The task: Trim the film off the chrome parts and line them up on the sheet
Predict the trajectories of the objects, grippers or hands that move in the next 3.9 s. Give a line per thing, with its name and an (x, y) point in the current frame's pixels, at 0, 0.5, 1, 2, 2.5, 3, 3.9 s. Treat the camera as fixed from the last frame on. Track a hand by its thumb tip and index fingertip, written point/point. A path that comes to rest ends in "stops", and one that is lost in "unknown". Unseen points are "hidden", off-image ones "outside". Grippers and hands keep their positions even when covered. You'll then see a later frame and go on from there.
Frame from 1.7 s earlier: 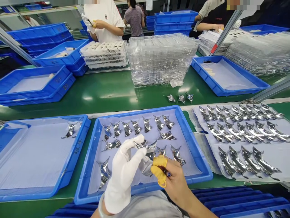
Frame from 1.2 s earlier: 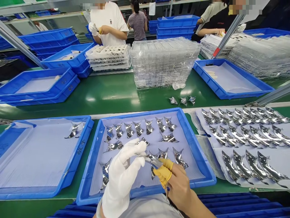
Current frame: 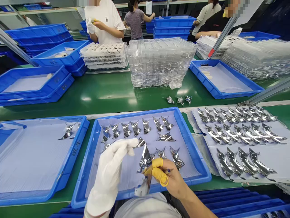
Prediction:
curved chrome part: (145, 167) (141, 174) (146, 161) (146, 167) (146, 170) (150, 172) (148, 164)
thin blue trimming tool: (166, 172) (163, 174) (169, 171) (172, 165) (170, 167) (174, 174) (171, 186)
left hand: (126, 146)/(134, 143) (136, 145)/(141, 156) (137, 151)/(134, 144) (141, 143)/(139, 140) (151, 171)/(150, 149) (145, 153)/(145, 146) (136, 151)/(138, 147)
right hand: (151, 169)/(154, 178) (147, 173)/(153, 182) (151, 164)/(152, 173) (150, 169)/(156, 172) (149, 158)/(154, 173) (156, 171)/(160, 180) (152, 177)/(155, 191)

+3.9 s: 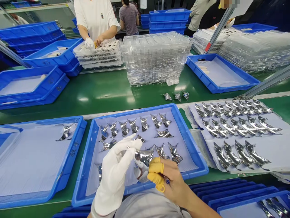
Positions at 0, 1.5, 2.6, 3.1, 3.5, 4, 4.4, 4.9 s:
curved chrome part: hidden (142, 160) (144, 152) (149, 155) (142, 162) (142, 170) (141, 173) (142, 173)
thin blue trimming tool: (166, 180) (157, 158) (162, 175) (159, 177) (158, 162) hidden hidden hidden
right hand: (148, 172)/(151, 186) (148, 154)/(142, 154) (154, 161)/(148, 162) (153, 162)/(144, 162) (150, 160)/(145, 151) (150, 170)/(142, 183) (149, 170)/(136, 180) (147, 168)/(135, 166)

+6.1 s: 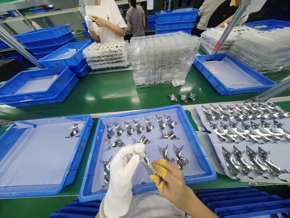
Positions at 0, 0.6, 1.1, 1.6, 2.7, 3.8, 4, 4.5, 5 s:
curved chrome part: (149, 165) (150, 159) (146, 167) (147, 166) (148, 160) (150, 164) (138, 162) (136, 168) (138, 169)
curved chrome part: (165, 154) (165, 154) (165, 154) (165, 154) (165, 154) (165, 154) (165, 154) (167, 158) (161, 158)
thin blue trimming tool: (164, 180) (165, 169) (167, 170) (167, 164) (170, 166) (176, 151) (177, 149) (177, 155) (176, 162)
left hand: (137, 153)/(139, 148) (140, 159)/(139, 155) (139, 144)/(139, 141) (140, 142)/(139, 140) (140, 143)/(141, 141) (142, 147)/(145, 148) (134, 143)/(135, 144) (138, 152)/(136, 157) (154, 151)/(153, 142)
right hand: (155, 170)/(148, 171) (153, 164)/(158, 176) (152, 169)/(158, 176) (156, 163)/(157, 168) (154, 162)/(158, 171) (157, 153)/(155, 162) (169, 147)/(166, 152) (165, 152)/(161, 151) (162, 155)/(158, 149)

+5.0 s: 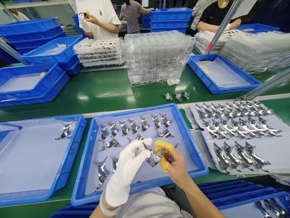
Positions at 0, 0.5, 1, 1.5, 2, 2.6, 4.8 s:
curved chrome part: (133, 166) (133, 164) (135, 161) stops
thin blue trimming tool: (170, 160) (165, 178) (169, 170) (169, 180) (167, 171) (169, 170) (169, 163)
left hand: (148, 150)/(148, 140) (140, 150)/(140, 144) (133, 150)/(135, 145) (140, 148)/(136, 140) (140, 163)/(146, 157) (138, 147)/(137, 144) unknown
right hand: (156, 153)/(153, 147) (154, 163)/(151, 169) (154, 163)/(158, 174) (153, 169)/(151, 175) (157, 162)/(150, 168) (152, 167)/(157, 177) (149, 156)/(156, 168)

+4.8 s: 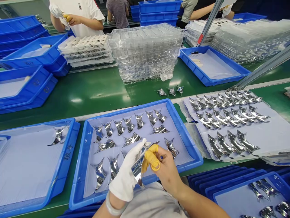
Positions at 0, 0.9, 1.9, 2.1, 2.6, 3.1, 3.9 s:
curved chrome part: hidden hidden (144, 153) (144, 161) (144, 161) (144, 161) hidden
curved chrome part: (171, 148) (171, 148) (171, 148) (171, 148) (152, 151) (144, 157) (139, 154)
thin blue trimming tool: (161, 158) (161, 163) hidden hidden (168, 150) (159, 173) (162, 180)
right hand: (141, 154)/(149, 164) (145, 160)/(152, 171) (151, 158)/(148, 158) (155, 150)/(155, 149) (155, 145)/(150, 144) (148, 161)/(142, 159) (150, 163)/(146, 166)

